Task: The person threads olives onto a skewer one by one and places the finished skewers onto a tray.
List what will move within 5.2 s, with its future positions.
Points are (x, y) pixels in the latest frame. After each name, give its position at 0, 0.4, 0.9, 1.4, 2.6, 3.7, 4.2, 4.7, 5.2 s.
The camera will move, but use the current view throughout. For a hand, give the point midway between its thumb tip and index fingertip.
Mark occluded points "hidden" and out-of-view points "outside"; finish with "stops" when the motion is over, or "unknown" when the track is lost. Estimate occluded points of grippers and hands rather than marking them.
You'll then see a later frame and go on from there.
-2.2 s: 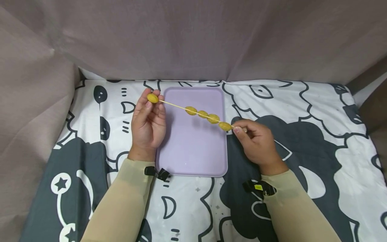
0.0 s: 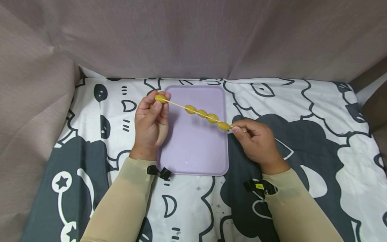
yellow-green olive: (161, 98) (162, 99) (162, 98) (168, 101) (178, 104) (177, 105) (176, 107) (176, 104) (177, 103)
left hand: (165, 97) (167, 97) (168, 98) (174, 100) (182, 106) (181, 105) (182, 105) (180, 105) (181, 101)
right hand: (239, 129) (239, 129) (238, 129) (238, 130) (236, 130) (235, 130) (234, 131) (231, 133) (229, 138)

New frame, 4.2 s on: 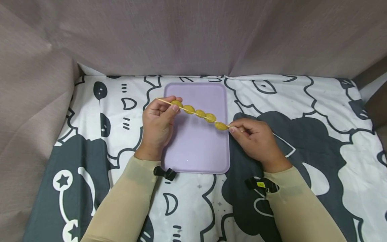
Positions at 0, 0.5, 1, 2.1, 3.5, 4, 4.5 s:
wooden skewer with olives: (200, 114) (199, 114) (197, 115) (194, 119) (207, 119) stops
yellow-green olive: (177, 105) (176, 102) (177, 101) (181, 100) (201, 100) stops
left hand: (183, 103) (180, 103) (181, 99) (186, 99) (188, 104) stops
right hand: (235, 129) (232, 131) (231, 136) (221, 147) (225, 147) stops

